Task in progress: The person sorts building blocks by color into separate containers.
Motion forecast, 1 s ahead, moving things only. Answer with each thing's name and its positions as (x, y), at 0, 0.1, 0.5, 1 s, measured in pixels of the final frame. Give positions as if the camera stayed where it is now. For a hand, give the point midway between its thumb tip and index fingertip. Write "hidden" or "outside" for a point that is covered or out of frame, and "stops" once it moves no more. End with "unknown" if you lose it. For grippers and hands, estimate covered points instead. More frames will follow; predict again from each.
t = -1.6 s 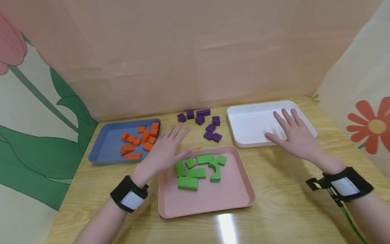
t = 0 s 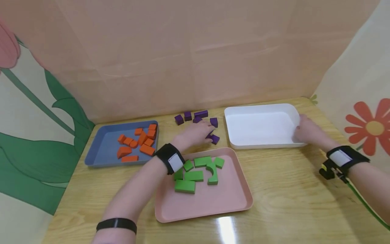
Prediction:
left hand: (224, 135) (227, 138) (228, 140) (232, 133)

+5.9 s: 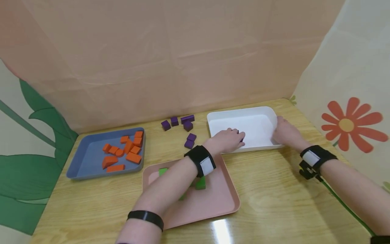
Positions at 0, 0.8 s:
left hand: (253, 143) (248, 133)

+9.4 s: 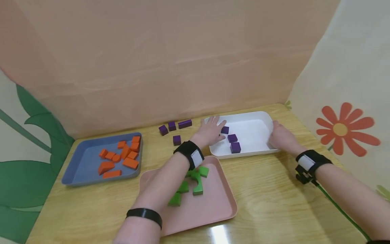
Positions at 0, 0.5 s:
left hand: (235, 129) (227, 124)

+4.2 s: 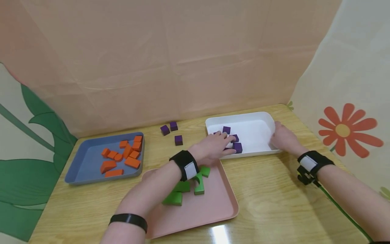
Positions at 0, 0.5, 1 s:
left hand: (246, 145) (241, 140) (228, 136)

